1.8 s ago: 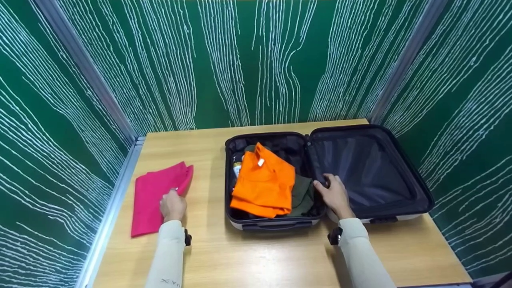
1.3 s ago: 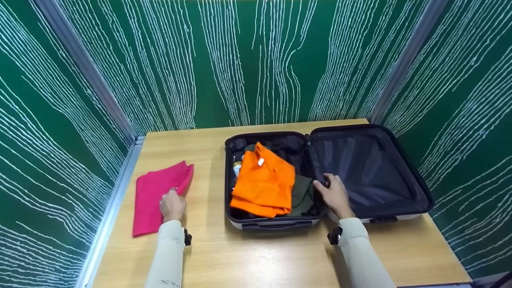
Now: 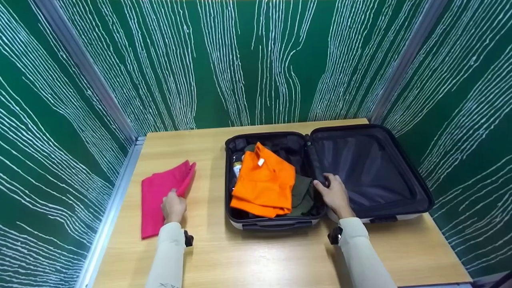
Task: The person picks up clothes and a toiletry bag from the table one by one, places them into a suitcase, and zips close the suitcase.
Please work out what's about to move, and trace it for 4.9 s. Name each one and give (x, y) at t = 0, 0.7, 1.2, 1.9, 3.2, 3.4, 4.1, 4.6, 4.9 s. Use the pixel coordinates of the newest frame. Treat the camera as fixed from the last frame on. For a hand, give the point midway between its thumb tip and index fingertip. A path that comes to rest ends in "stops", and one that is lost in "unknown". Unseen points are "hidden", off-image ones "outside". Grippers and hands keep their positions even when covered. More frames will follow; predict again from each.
folded pink shirt: (163, 194) (166, 193) (169, 192) (173, 190) (182, 183) (183, 182) (193, 177) stops
left hand: (188, 193) (192, 194) (194, 189) (195, 181) (197, 171) (198, 169) (199, 163) stops

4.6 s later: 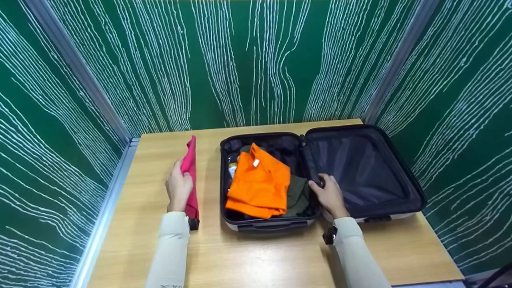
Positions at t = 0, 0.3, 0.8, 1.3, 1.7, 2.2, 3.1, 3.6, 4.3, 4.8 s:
folded pink shirt: (190, 178) (191, 177) (193, 175) (195, 174) (197, 172) (200, 170) (203, 167) (205, 164) (208, 162) (212, 158)
left hand: (196, 162) (196, 161) (197, 158) (198, 155) (200, 153) (202, 151) (205, 148) (208, 145) (211, 141) (214, 137)

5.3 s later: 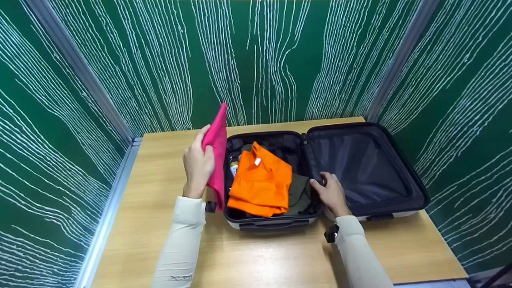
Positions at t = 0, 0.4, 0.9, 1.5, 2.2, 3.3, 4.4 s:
folded pink shirt: (217, 154) (220, 154) (225, 153) (230, 153) (238, 155) (252, 167) (262, 171)
left hand: (219, 134) (222, 133) (227, 132) (233, 131) (243, 134) (272, 148) (295, 165)

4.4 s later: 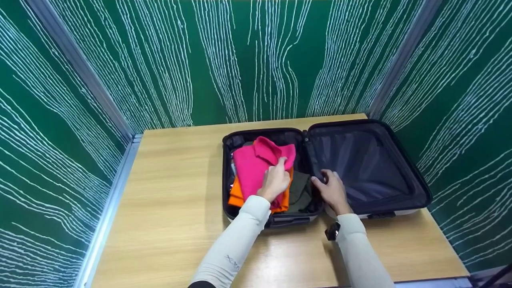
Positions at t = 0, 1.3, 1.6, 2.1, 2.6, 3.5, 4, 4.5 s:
left hand: (296, 163) (294, 174) (281, 177) (277, 179) (268, 176) (240, 176) stops
right hand: (327, 172) (327, 172) (327, 172) (327, 172) (327, 172) (328, 171) (337, 174) (399, 185)

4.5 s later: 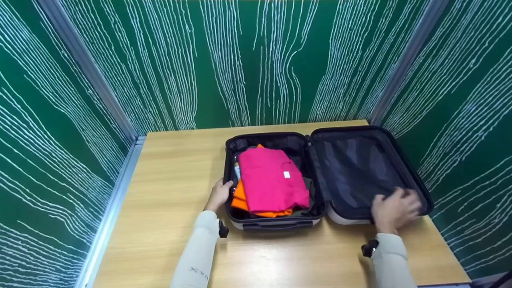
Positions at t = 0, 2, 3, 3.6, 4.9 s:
white suitcase lid with black lining: (369, 174) (376, 166) (367, 141) (356, 137) (328, 136)
right hand: (401, 190) (422, 197) (409, 164) (389, 161) (355, 164)

